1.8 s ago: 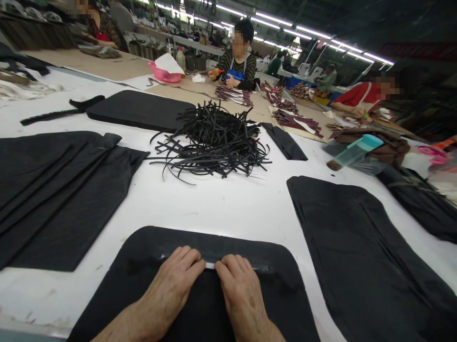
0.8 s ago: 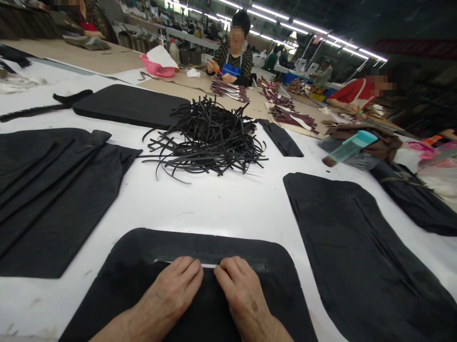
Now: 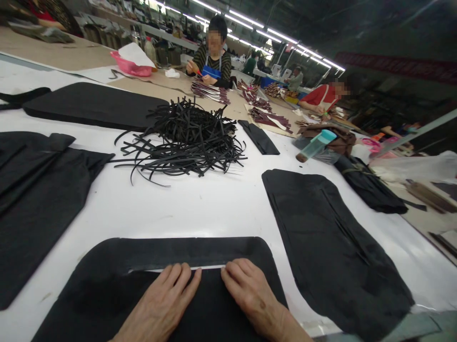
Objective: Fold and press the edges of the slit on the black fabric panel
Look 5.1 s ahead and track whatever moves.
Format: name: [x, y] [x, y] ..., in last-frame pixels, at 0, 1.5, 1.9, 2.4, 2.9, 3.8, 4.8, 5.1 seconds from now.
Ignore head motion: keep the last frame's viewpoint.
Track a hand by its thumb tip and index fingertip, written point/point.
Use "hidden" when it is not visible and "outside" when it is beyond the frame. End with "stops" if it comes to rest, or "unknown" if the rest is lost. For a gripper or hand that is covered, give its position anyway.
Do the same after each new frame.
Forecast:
black fabric panel with slit: [186, 302] [184, 301] [179, 302] [180, 301] [173, 307] [181, 303] [180, 297] [179, 297]
left hand: [180, 292]/[200, 272] [180, 294]/[189, 273] [150, 297]/[165, 279] [109, 299]/[134, 289] [90, 311]/[136, 282] [143, 297]/[168, 275] [126, 271]/[139, 276] [131, 267]/[141, 274]
right hand: [228, 282]/[220, 274] [203, 287]/[193, 273] [202, 288]/[194, 270] [208, 284]/[198, 270] [194, 289]/[183, 274] [202, 288]/[185, 276] [159, 269]/[147, 274] [160, 263]/[152, 273]

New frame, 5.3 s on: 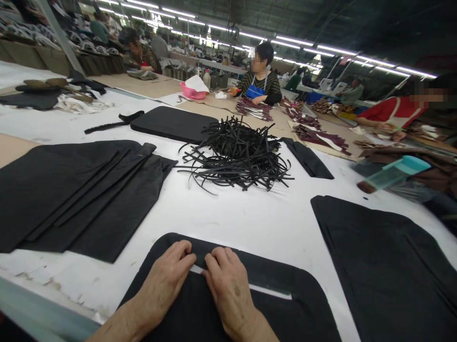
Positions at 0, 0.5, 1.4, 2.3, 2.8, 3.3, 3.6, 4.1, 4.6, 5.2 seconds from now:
left hand: [188, 259]/[195, 266] [191, 258]/[195, 265] [191, 254]/[194, 260] [201, 274]/[227, 272] [180, 268]/[195, 264] [200, 278]/[224, 268] [213, 285]/[230, 273] [219, 297]/[234, 276] [232, 294]/[250, 276] [247, 294]/[265, 279]
right hand: [211, 270]/[206, 270] [245, 273]/[238, 281] [248, 269]/[243, 277] [249, 267]/[245, 274] [250, 269]/[246, 275] [248, 268]/[242, 273] [252, 280]/[248, 273] [276, 281]/[274, 287] [281, 277]/[276, 283] [280, 283]/[277, 276]

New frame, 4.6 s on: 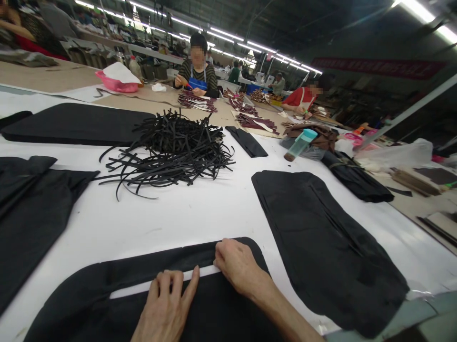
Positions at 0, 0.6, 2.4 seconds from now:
left hand: [177, 296]/[196, 268] [193, 287]/[211, 264] [175, 291]/[202, 268]
right hand: [223, 256]/[220, 262] [223, 261]/[221, 256] [238, 256]/[238, 260]

